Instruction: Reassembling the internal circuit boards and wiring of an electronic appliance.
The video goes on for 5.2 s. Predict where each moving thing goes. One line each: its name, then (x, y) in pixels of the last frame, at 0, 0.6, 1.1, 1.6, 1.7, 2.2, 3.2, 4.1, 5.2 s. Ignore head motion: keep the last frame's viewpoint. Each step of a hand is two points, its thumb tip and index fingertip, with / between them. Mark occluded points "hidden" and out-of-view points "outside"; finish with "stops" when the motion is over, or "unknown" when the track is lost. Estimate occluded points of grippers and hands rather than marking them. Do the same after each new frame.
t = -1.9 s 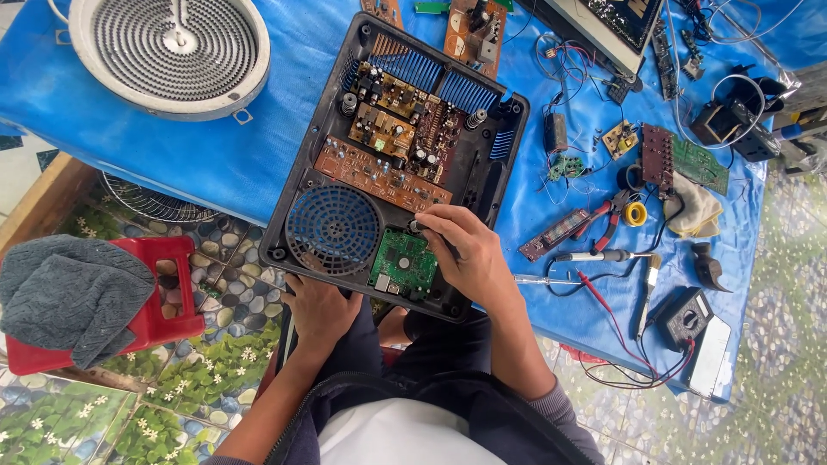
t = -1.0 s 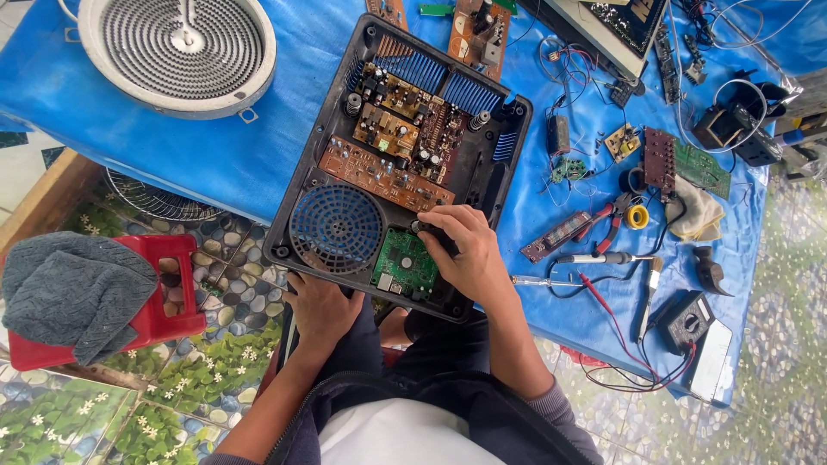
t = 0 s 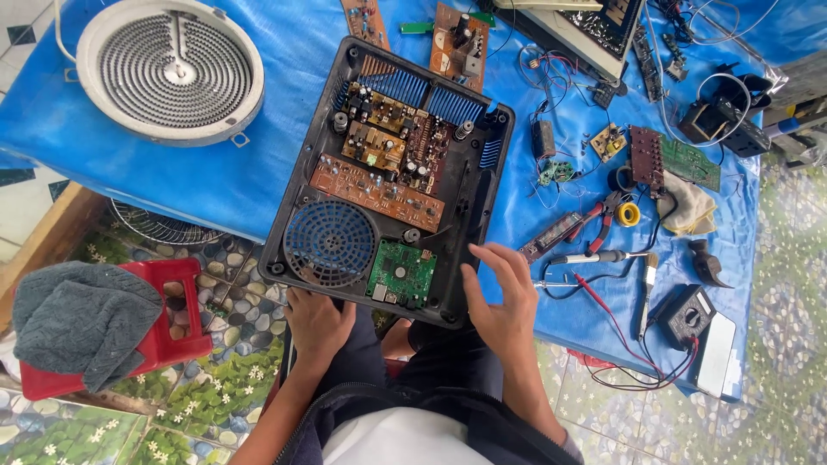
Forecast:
short white wire: hidden hidden hidden hidden hidden hidden (444, 274) hidden (473, 339)
left hand: (354, 290)/(305, 275) (280, 276)/(268, 240) (287, 258)/(268, 223) (256, 253)/(228, 220) (237, 273)/(225, 241) (333, 345)/(348, 360) (470, 309)/(470, 329) (496, 341)/(487, 359) (437, 306)/(438, 342)
right hand: (464, 266)/(468, 248) (468, 290)/(465, 280) (469, 283)/(465, 296) (484, 271)/(481, 264) (517, 249)/(520, 231) (544, 200)/(543, 194) (530, 315)/(509, 308) (525, 308)/(511, 314) (506, 304)/(498, 312)

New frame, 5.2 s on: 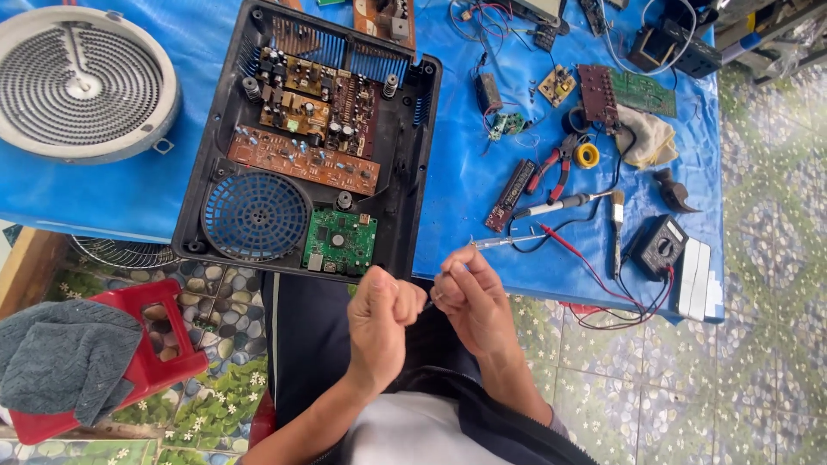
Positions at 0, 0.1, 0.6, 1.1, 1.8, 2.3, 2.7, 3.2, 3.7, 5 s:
short white wire: (428, 305) (424, 304) (404, 296) (416, 283) (424, 303) (426, 332) (420, 336) (367, 350) (311, 366) hidden
left hand: (382, 278)/(391, 314) (377, 280)/(385, 310) (349, 282)/(384, 302) (379, 276)/(388, 308) (388, 285)/(402, 321) (407, 311)/(409, 351) (400, 317)/(407, 355) (364, 303)/(370, 340) (236, 326)/(258, 358) (389, 320)/(379, 266)
right hand: (460, 265)/(452, 274) (510, 250)/(505, 267) (510, 215)/(498, 218) (475, 251)/(472, 227) (429, 312)/(431, 271) (450, 314)/(442, 301) (436, 341)/(428, 338) (408, 353)/(411, 358) (505, 250)/(502, 239) (404, 316)/(397, 315)

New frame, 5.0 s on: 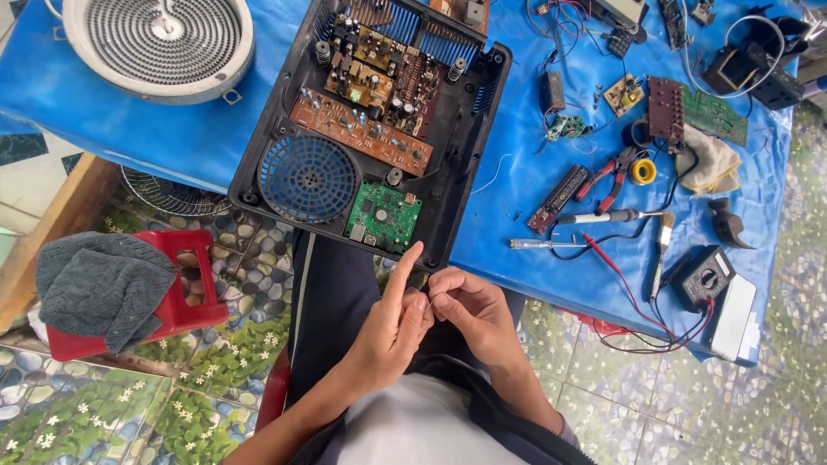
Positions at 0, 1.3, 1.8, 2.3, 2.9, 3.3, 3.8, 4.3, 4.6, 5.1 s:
short white wire: hidden (385, 278) (375, 256) (375, 267) (387, 272) (386, 252) (383, 221) (427, 300) (426, 276) (424, 237)
left hand: (422, 301)/(419, 247) (376, 253)/(386, 268) (367, 274)/(381, 272) (364, 283)/(367, 275) (374, 286)/(375, 279) (333, 292)/(351, 318) (380, 238)/(396, 255) (399, 231)/(417, 242) (400, 234)/(420, 240) (417, 250)/(425, 250)
right hand: (437, 299)/(431, 297) (405, 331)/(412, 311) (397, 327)/(398, 321) (395, 323)/(398, 321) (417, 320)/(419, 322) (440, 325)/(442, 328) (444, 321)/(445, 319) (429, 307)/(436, 290) (430, 301)/(431, 292) (434, 292)/(435, 299)

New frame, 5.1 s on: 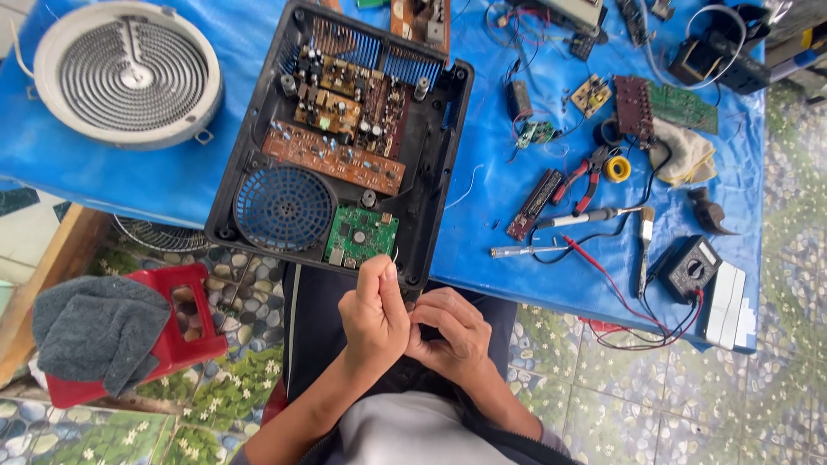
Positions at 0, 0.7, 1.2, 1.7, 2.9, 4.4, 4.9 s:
short white wire: (394, 258) (290, 226) hidden hidden (419, 308) (418, 332) (419, 354)
left hand: (388, 272)/(397, 270) (278, 239)/(300, 252) (310, 242)/(333, 253) (349, 251)/(365, 266) (405, 277)/(419, 282) (419, 302)/(424, 302) (426, 326)/(422, 339)
right hand: (408, 312)/(409, 319) (436, 318)/(434, 329) (411, 320)/(409, 311) (385, 319)/(385, 307) (441, 282)/(436, 262) (431, 296)/(438, 286) (433, 312)/(435, 314)

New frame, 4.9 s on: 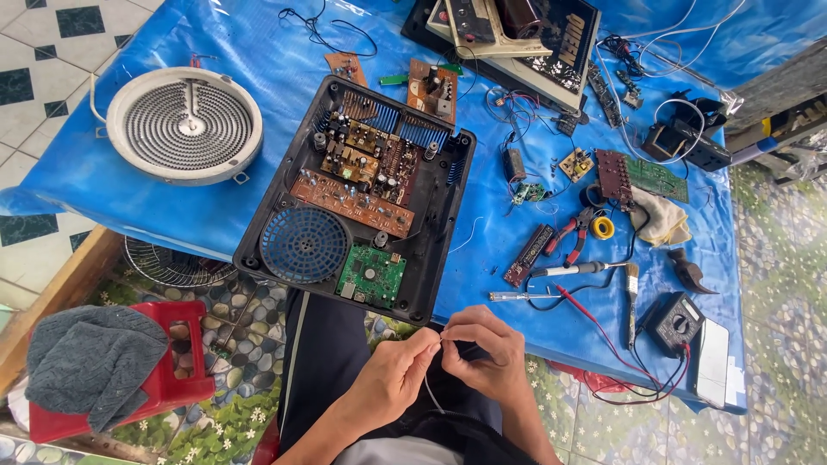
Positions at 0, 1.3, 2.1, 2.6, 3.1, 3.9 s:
left hand: (435, 351)/(431, 364) (435, 375)/(412, 404) (412, 361)/(427, 410) (417, 363)/(416, 405) (294, 357)/(297, 371) (360, 341)/(347, 354)
right hand: (443, 337)/(445, 339) (438, 356)/(447, 362) (404, 378)/(433, 398) (401, 377)/(420, 392) (454, 372)/(459, 379) (515, 303)/(513, 298)

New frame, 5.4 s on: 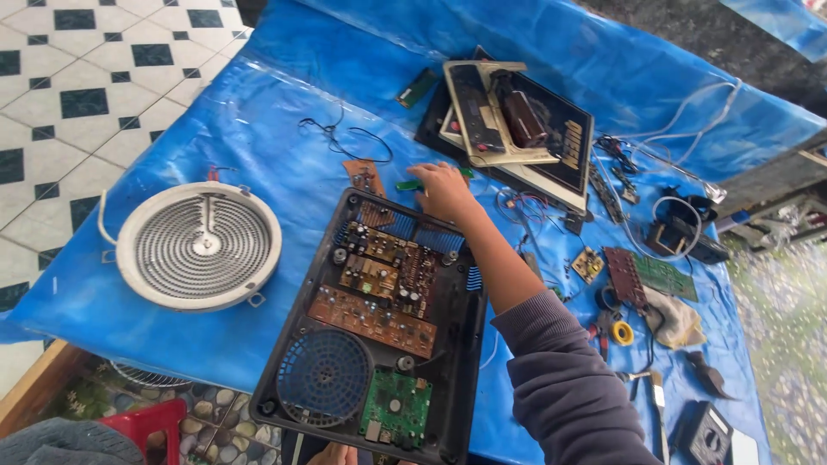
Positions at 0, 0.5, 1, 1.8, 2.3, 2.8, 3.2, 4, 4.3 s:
long narrow green circuit board: (433, 181) (424, 184) (443, 125) (476, 276) (459, 332) (457, 349) (448, 393) (502, 384) (455, 381)
right hand: (418, 196)/(407, 171) (413, 200)/(403, 184) (467, 122)/(471, 127) (493, 266)/(497, 257) (452, 356)/(454, 350) (457, 376)/(455, 372) (451, 427)/(447, 422) (542, 352)/(519, 339) (467, 341)/(470, 300)

